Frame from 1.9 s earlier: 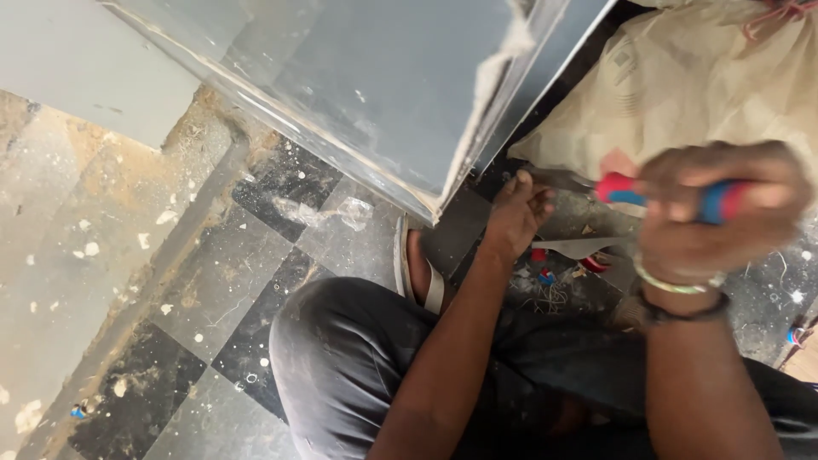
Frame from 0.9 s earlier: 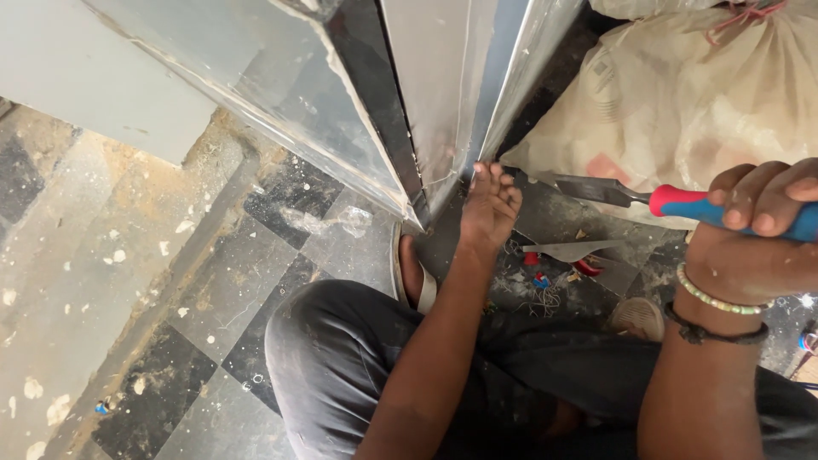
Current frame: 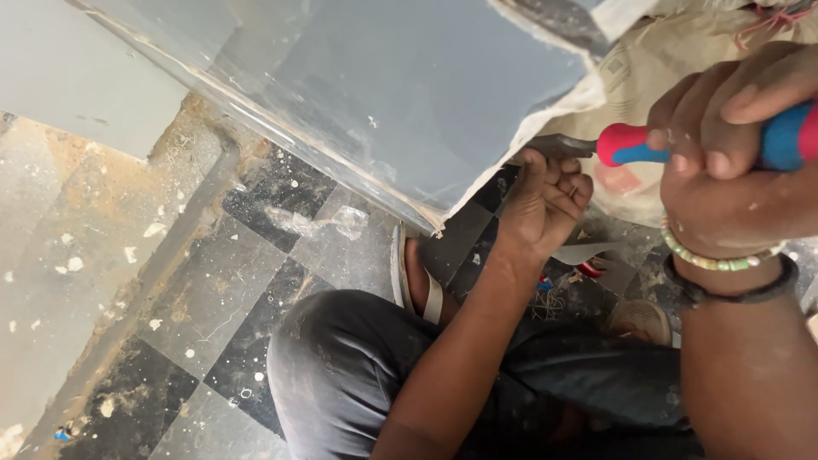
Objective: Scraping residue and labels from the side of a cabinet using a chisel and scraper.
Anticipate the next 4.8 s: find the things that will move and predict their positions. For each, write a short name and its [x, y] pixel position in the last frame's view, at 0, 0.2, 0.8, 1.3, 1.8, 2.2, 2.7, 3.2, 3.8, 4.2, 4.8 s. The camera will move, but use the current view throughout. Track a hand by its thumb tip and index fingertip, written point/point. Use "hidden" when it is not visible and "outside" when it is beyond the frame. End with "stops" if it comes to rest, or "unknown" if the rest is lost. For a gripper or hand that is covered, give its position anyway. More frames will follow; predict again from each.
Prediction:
chisel with red and blue handle: [633, 144] [635, 141] [627, 143] [607, 133] [632, 127] [604, 133] [585, 133] [587, 127] [588, 117] [613, 106] [557, 133]
left hand: [527, 155]/[557, 149] [526, 154]/[553, 148] [522, 152]/[542, 147] [512, 150]/[537, 142] [524, 142]/[547, 136] [515, 148]/[532, 148] [512, 146]/[526, 149] [514, 137]/[542, 136] [511, 135]/[533, 140] [517, 132]/[544, 128] [499, 151]/[526, 154]
right hand: outside/[736, 132] outside/[749, 103] outside/[713, 119] outside/[735, 109] outside/[740, 84] [747, 100]/[683, 97] [735, 95]/[639, 94] [762, 101]/[659, 95] [751, 49]/[656, 67] outside/[693, 75] [677, 55]/[619, 77]

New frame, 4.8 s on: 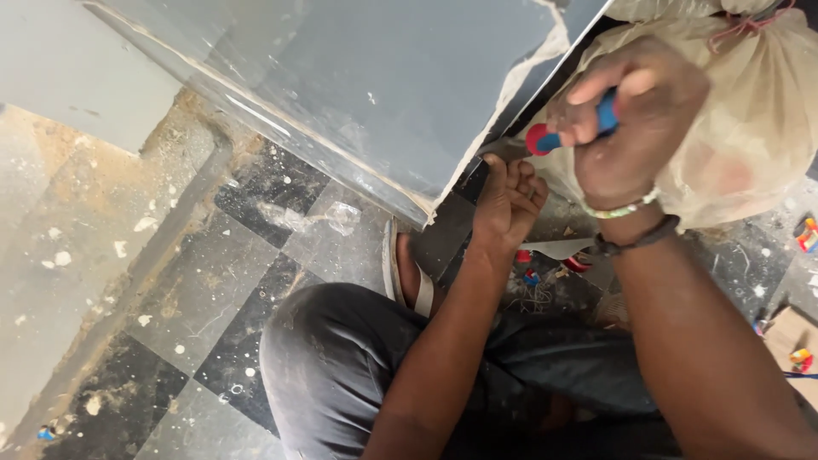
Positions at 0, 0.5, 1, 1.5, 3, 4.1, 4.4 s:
chisel with red and blue handle: [550, 139] [550, 134] [565, 143] [725, 246] [793, 267] [810, 302] [800, 300]
left hand: [489, 157]/[515, 161] [487, 155]/[517, 160] [488, 154]/[515, 162] [473, 159]/[509, 158] [626, 182]/[576, 140] unknown
right hand: [666, 67]/[609, 87] [664, 86]/[598, 118] [685, 85]/[610, 128] outside/[786, 243] outside outside outside

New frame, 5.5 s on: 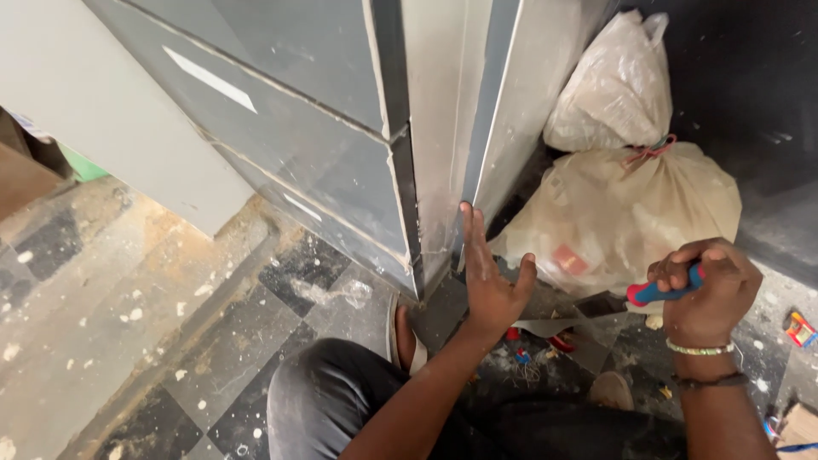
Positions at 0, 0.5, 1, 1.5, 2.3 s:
chisel with red and blue handle: [647, 293] [629, 292] [624, 292] [625, 289] [627, 285]
left hand: [527, 253]/[474, 210] [523, 265]/[470, 230] [500, 274]/[458, 247] [500, 269]/[464, 248] [504, 293]/[476, 258]
right hand: [713, 255]/[698, 266] [690, 255]/[664, 275] [684, 254]/[666, 274] [681, 253]/[664, 275] [684, 249]/[663, 268]

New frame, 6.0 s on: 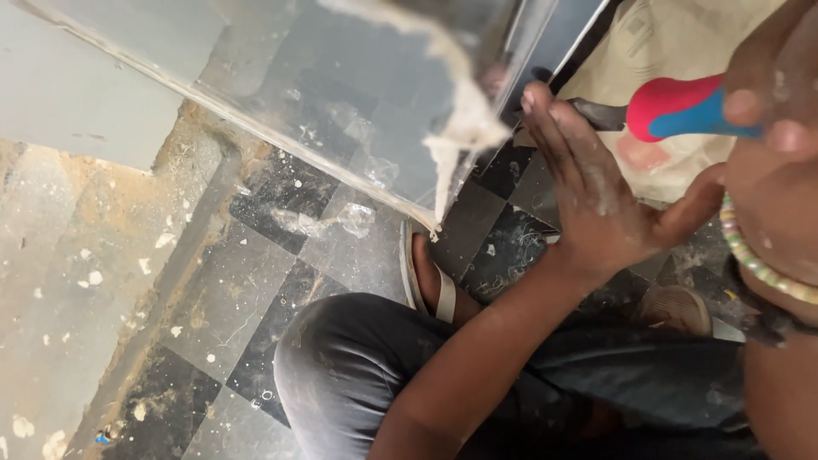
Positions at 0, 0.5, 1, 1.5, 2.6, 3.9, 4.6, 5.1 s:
chisel with red and blue handle: [677, 110] [651, 136] [631, 135] [630, 127] [581, 167] [608, 144] [570, 160] [594, 166]
left hand: [710, 173]/[557, 116] [693, 180]/[546, 126] [681, 188]/[528, 126] [681, 196]/[530, 126] [654, 186]/[513, 150] [627, 163]/[522, 134] [593, 159]/[503, 141] [628, 172]/[514, 144]
right hand: outside/[805, 113] outside/[790, 101] [741, 37]/[756, 50] outside/[726, 73] [709, 133]/[644, 135] [810, 121]/[696, 103] [727, 106]/[640, 120] [774, 135]/[671, 132]

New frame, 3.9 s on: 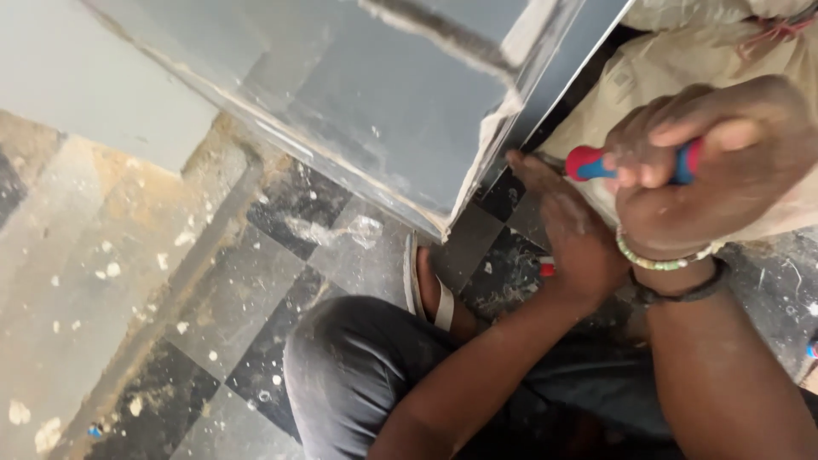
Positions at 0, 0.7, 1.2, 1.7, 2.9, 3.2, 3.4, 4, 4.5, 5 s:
chisel with red and blue handle: [593, 164] [565, 172] [582, 179] [572, 174] [576, 186] [543, 190] [552, 184] [539, 186] [538, 185] [559, 185]
left hand: [613, 192]/[528, 163] [587, 190]/[511, 170] [614, 201]/[521, 171] [629, 216]/[520, 184] [618, 219]/[515, 181] [599, 217]/[502, 185] [574, 213]/[501, 183] [580, 203]/[494, 178] [536, 202]/[492, 177] [590, 204]/[501, 177]
right hand: [727, 149]/[657, 139] [670, 134]/[617, 148] [702, 156]/[640, 159] [674, 152]/[627, 153] [674, 158]/[627, 160] [628, 157]/[597, 166] [646, 163]/[595, 171] [624, 156]/[583, 167] [622, 155]/[590, 155] [657, 167]/[601, 173]

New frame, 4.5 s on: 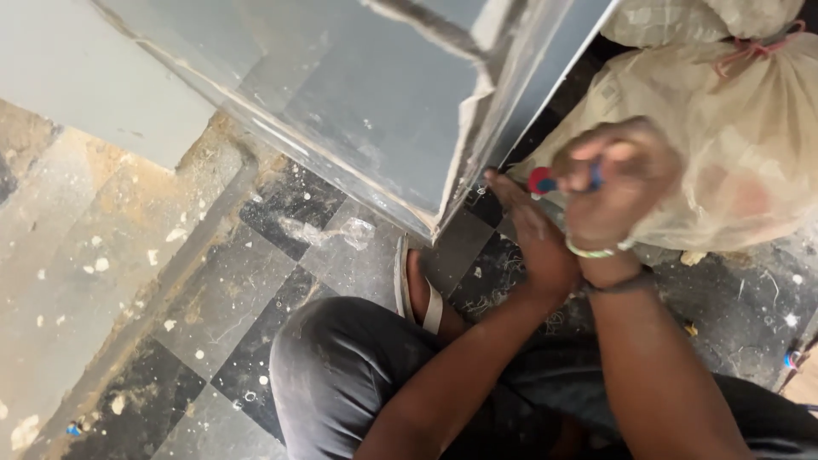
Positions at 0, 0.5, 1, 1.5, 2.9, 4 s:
chisel with red and blue handle: [547, 180] [567, 182] [581, 182] [550, 185] [527, 203] [674, 218]
left hand: [542, 200]/[497, 174] [595, 203]/[507, 175] [597, 210]/[513, 178] [575, 202]/[503, 179] [565, 206]/[503, 192] [562, 203]/[490, 184]
right hand: [633, 151]/[599, 152] [666, 164]/[608, 171] [630, 154]/[613, 156] [631, 161]/[586, 162] [570, 170]/[544, 174] [799, 193]/[743, 207]

